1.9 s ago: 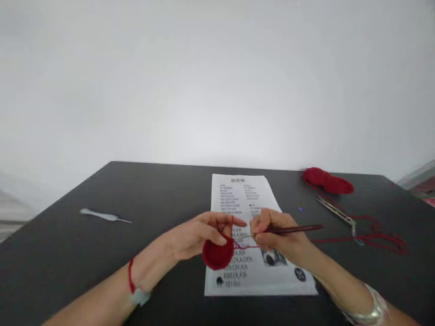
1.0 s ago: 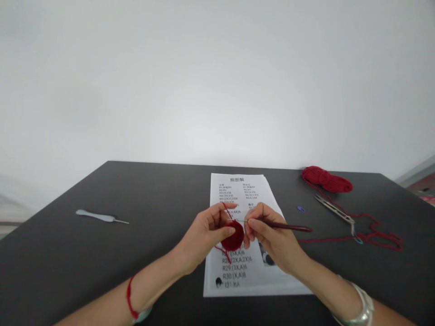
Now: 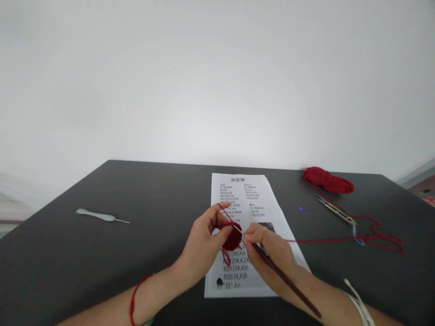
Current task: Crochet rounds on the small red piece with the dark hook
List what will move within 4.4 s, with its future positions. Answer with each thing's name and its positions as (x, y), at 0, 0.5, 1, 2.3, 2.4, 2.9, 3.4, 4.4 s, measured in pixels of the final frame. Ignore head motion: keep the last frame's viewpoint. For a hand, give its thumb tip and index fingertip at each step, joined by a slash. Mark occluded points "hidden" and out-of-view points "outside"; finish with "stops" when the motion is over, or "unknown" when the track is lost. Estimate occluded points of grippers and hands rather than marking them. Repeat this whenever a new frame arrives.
dark wooden crochet hook: (277, 269) (274, 265) (264, 265) (278, 240) (274, 227) (261, 278) (286, 234) (269, 222)
left hand: (233, 226)/(231, 206) (232, 226)/(230, 208) (238, 230)/(233, 207) (225, 223)/(227, 225) (229, 225)/(228, 228) (242, 232)/(240, 210) (234, 230)/(238, 210) (239, 228)/(238, 211)
right hand: (246, 241)/(247, 250) (243, 239)/(245, 246) (241, 239)/(239, 248) (247, 232)/(253, 238) (248, 225)/(255, 231) (243, 242)/(236, 249) (252, 231)/(258, 232) (250, 218)/(255, 224)

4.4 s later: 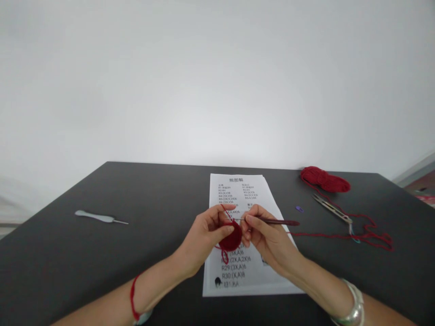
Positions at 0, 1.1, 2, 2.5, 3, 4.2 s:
dark wooden crochet hook: (266, 221) (274, 263) (263, 266) (270, 246) (270, 257) (275, 233)
left hand: (237, 227)/(236, 210) (234, 226)/(231, 208) (238, 233)/(236, 212) (229, 223)/(231, 205) (224, 223)/(231, 207) (231, 227)/(234, 205)
right hand: (247, 217)/(253, 223) (244, 237)/(247, 247) (238, 240)/(238, 251) (243, 228)/(245, 236) (245, 239)/(246, 250) (245, 226)/(251, 229)

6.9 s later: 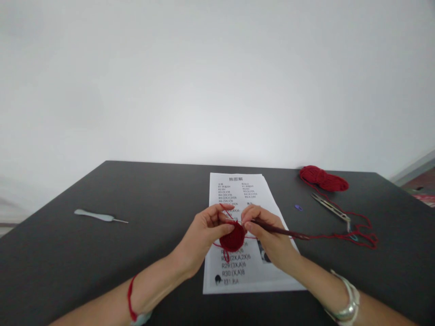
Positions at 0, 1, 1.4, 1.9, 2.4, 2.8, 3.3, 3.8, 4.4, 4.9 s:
small round red crochet piece: (232, 237) (230, 233) (230, 231) (233, 239) (229, 230) (227, 229) (229, 229) (231, 241) (223, 237) (232, 239)
dark wooden crochet hook: (273, 229) (272, 259) (270, 244) (263, 259) (268, 261) (272, 245) (275, 225) (257, 272) (278, 227) (273, 249)
left hand: (237, 226)/(234, 209) (234, 222)/(227, 206) (229, 221)/(228, 208) (239, 227)/(234, 206) (230, 219)/(229, 199) (225, 219)/(228, 218) (228, 220)/(230, 215) (239, 229)/(235, 206) (232, 227)/(235, 206) (237, 228)/(235, 201)
right hand: (243, 225)/(246, 227) (242, 234)/(244, 244) (241, 227)/(243, 238) (239, 238)/(236, 249) (241, 235)/(241, 242) (244, 227)/(248, 237) (246, 222)/(255, 228) (239, 237)/(235, 247) (249, 227)/(257, 228) (244, 231)/(249, 237)

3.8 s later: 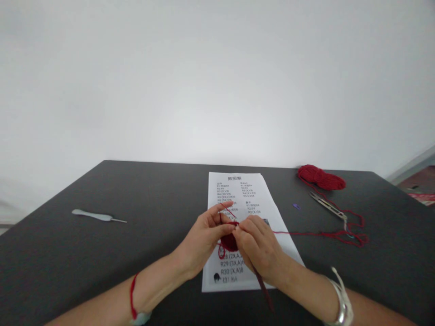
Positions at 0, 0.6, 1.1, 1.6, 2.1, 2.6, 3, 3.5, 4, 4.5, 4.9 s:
small round red crochet piece: (230, 240) (222, 236) (231, 238) (229, 232) (233, 238) (231, 233) (227, 231) (226, 232) (226, 232) (230, 234) (230, 237)
dark wooden crochet hook: (256, 270) (276, 225) (271, 247) (276, 228) (272, 262) (268, 222) (275, 222) (278, 226) (278, 226) (262, 217) (269, 225)
left hand: (238, 228)/(234, 205) (231, 226)/(234, 206) (236, 227)/(233, 200) (233, 221)/(227, 195) (237, 226)/(228, 197) (234, 223)/(226, 196) (232, 221)/(224, 194) (231, 221)/(224, 196) (233, 221)/(226, 199) (235, 225)/(229, 199) (237, 226)/(224, 194)
right hand: (238, 235)/(233, 246) (248, 225)/(255, 227) (243, 229)/(247, 235) (249, 217)/(253, 224) (238, 238)/(243, 247) (249, 213)/(254, 223) (249, 215)/(256, 223) (248, 220)/(257, 226) (247, 222)/(256, 227) (246, 210)/(253, 220) (245, 222)/(252, 226)

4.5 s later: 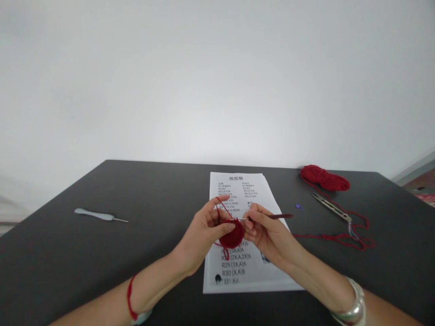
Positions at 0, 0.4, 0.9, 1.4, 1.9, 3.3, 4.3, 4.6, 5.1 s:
dark wooden crochet hook: (265, 217) (272, 226) (275, 232) (268, 260) (280, 226) (272, 219) (266, 264) (261, 266) (276, 248)
left hand: (237, 225)/(230, 199) (238, 226)/(226, 194) (239, 226)/(223, 191) (238, 230)/(236, 204) (233, 226)/(233, 199) (234, 220)/(228, 202) (238, 224)/(234, 207) (239, 228)/(235, 206) (230, 219)/(230, 195)
right hand: (248, 210)/(255, 221) (247, 222)/(254, 226) (244, 224)/(250, 226) (240, 238)/(239, 244) (251, 224)/(257, 225) (250, 215)/(254, 219) (240, 235)/(238, 241) (238, 239)/(233, 249) (245, 229)/(247, 237)

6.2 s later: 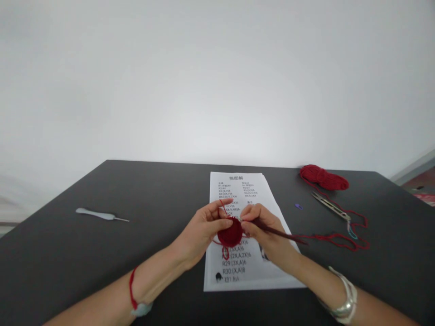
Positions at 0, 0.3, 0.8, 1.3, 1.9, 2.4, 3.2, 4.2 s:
small round red crochet piece: (230, 233) (225, 234) (220, 245) (230, 231) (229, 235) (230, 235) (230, 230) (232, 234)
dark wooden crochet hook: (272, 230) (281, 227) (283, 225) (271, 220) (279, 230) (277, 249) (260, 267) (270, 224)
left hand: (236, 221)/(234, 201) (234, 224)/(235, 204) (231, 238)/(241, 220) (235, 224)/(236, 209) (235, 225)/(234, 205) (236, 223)/(233, 204) (236, 220)/(233, 200) (236, 223)/(233, 195)
right hand: (243, 224)/(248, 226) (247, 225)/(255, 226) (253, 234)/(260, 233) (248, 216)/(252, 221) (248, 223)/(254, 230) (246, 228)/(250, 237) (239, 237)/(236, 250) (244, 220)/(251, 225)

